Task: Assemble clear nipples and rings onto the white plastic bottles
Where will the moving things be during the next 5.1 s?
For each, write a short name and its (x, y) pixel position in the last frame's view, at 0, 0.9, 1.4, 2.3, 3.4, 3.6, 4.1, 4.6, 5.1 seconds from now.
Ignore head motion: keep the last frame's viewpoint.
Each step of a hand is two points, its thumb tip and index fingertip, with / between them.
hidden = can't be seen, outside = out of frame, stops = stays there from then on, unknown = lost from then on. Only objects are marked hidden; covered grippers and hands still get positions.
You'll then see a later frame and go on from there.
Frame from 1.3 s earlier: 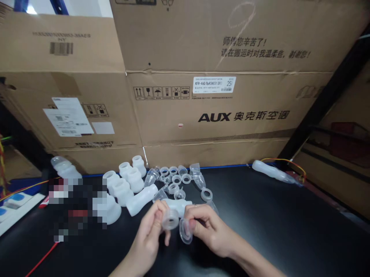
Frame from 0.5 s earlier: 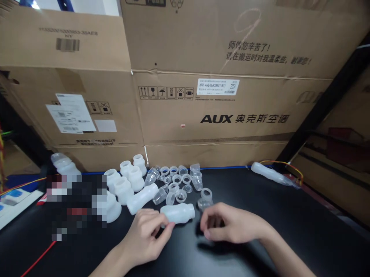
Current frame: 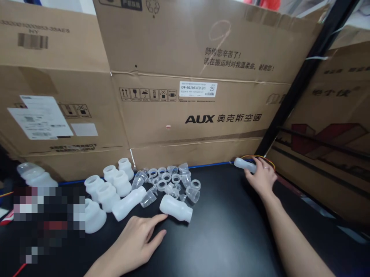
white plastic bottle: (246, 165) (161, 224) (135, 208) (153, 221) (149, 216) (149, 214) (152, 213) (140, 198) (163, 208)
clear bottle cap: (240, 189) (187, 224) hidden hidden hidden hidden hidden hidden hidden
clear ring with nipple: hidden hidden (159, 196) (176, 224) (174, 214) (173, 209) (178, 205) (194, 188) hidden
left hand: (163, 230)/(168, 219) (168, 235)/(158, 204) (147, 211)/(137, 206) (155, 229)/(157, 219) (158, 219)/(153, 215) (158, 216)/(153, 216) (161, 219)/(156, 212) (143, 205)/(140, 195) (163, 224)/(159, 212)
right hand: (245, 166)/(249, 159) (173, 227)/(172, 215) (208, 174)/(211, 179) (184, 217)/(191, 234) (182, 227)/(173, 223) (180, 226)/(177, 200) (183, 214)/(177, 200) (190, 191)/(193, 189) (183, 213)/(181, 212)

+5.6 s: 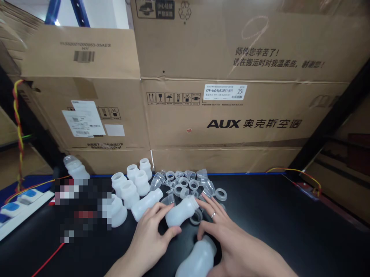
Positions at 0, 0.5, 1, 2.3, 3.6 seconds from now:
white plastic bottle: (197, 259) (198, 216) (189, 203) (221, 174) (220, 180)
white plastic bottle: (182, 212) (174, 212) (167, 208) (163, 195) (166, 195)
left hand: (177, 224)/(176, 206) (175, 227)/(166, 196) (174, 213)/(167, 193) (167, 200)/(162, 184) (157, 203)/(168, 181)
right hand: outside/(201, 241) (207, 220)/(207, 202) (200, 207)/(199, 185) (213, 179)/(223, 169) (219, 191)/(220, 181)

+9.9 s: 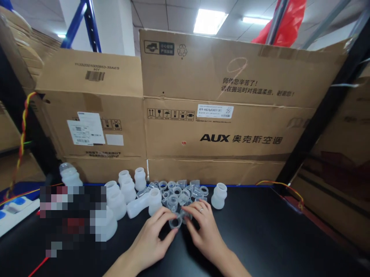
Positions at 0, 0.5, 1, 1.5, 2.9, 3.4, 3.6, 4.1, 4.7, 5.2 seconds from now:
white plastic bottle: (219, 196) (219, 196) (219, 196) (219, 196) (221, 194) (190, 226) (188, 225) (191, 226) (189, 228) (185, 266)
clear ring with nipple: (175, 222) (172, 219) (175, 219) (175, 225) (167, 217) (171, 220) (171, 221) (172, 218) (173, 216) (160, 251)
left hand: (172, 229)/(177, 223) (172, 227)/(171, 213) (173, 228)/(172, 211) (178, 234)/(176, 215) (170, 219)/(170, 210) (173, 225)/(169, 216) (174, 226)/(167, 223) (174, 228)/(168, 203) (175, 239)/(171, 211) (176, 255)/(173, 246)
right hand: (189, 219)/(181, 213) (181, 233)/(174, 230) (183, 238)/(177, 231) (181, 254)/(189, 205) (214, 197)/(218, 187) (188, 236)/(185, 217) (193, 229)/(184, 218) (183, 239)/(186, 216) (187, 234)/(188, 219) (183, 263)/(176, 270)

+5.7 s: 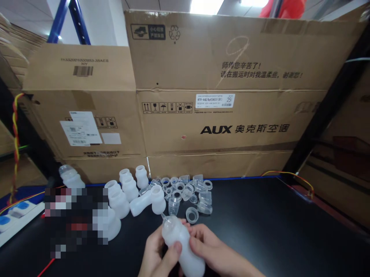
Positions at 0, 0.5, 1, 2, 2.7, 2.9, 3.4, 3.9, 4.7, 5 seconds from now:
white plastic bottle: (187, 252) (185, 233) (190, 237) (190, 238) (185, 229) (180, 229) (179, 238) (172, 217) (171, 213) (171, 220)
clear ring with nipple: (170, 228) (186, 220) (191, 224) (192, 224) (193, 211) (190, 212) (190, 212) (181, 202) (186, 203) (189, 213)
clear screw ring: hidden hidden hidden (201, 199) (194, 205) (192, 207) (207, 190) (217, 196) stops
clear bottle cap: hidden hidden hidden hidden (201, 205) (201, 205) (201, 205) (201, 205) (207, 189) (196, 210)
left hand: (180, 242)/(183, 225) (193, 245)/(190, 218) (196, 257)/(194, 230) (196, 259)/(193, 234) (191, 241)/(191, 229) (187, 237)/(189, 223) (180, 228)/(188, 236) (180, 217)/(179, 212) (179, 217)/(174, 209) (179, 225)/(177, 213)
right hand: (190, 246)/(179, 251) (189, 205)/(184, 195) (189, 206)/(182, 198) (202, 207)/(198, 190) (199, 212)/(193, 199) (198, 217)/(192, 202) (213, 193)/(202, 185) (213, 195)/(213, 192) (215, 190)/(212, 189) (203, 212)/(199, 205)

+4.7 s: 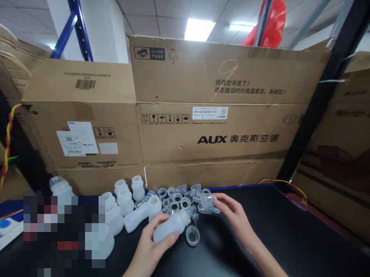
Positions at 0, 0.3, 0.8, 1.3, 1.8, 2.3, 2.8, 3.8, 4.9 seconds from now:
white plastic bottle: (170, 228) (170, 235) (168, 248) (171, 245) (175, 240) (178, 249) (179, 253) (179, 244) (194, 263)
clear ring with nipple: (186, 216) (188, 227) (188, 242) (192, 239) (194, 230) (194, 240) (196, 246) (195, 226) (178, 241)
clear bottle cap: (206, 202) (197, 224) (193, 239) (199, 236) (198, 228) (194, 241) (196, 248) (196, 223) (171, 240)
left hand: (178, 231)/(173, 223) (179, 241)/(176, 227) (174, 245)/(179, 245) (180, 249)/(181, 236) (184, 249)/(182, 234) (173, 250)/(185, 236) (174, 255)/(189, 239) (188, 258)/(186, 232) (175, 239)/(178, 229)
right hand: (214, 201)/(211, 200) (203, 225)/(199, 217) (201, 243)/(204, 247) (198, 233)/(194, 233) (197, 222)/(197, 232) (194, 217)/(193, 239) (198, 214)/(196, 244) (181, 248)/(182, 233) (182, 275)/(184, 236)

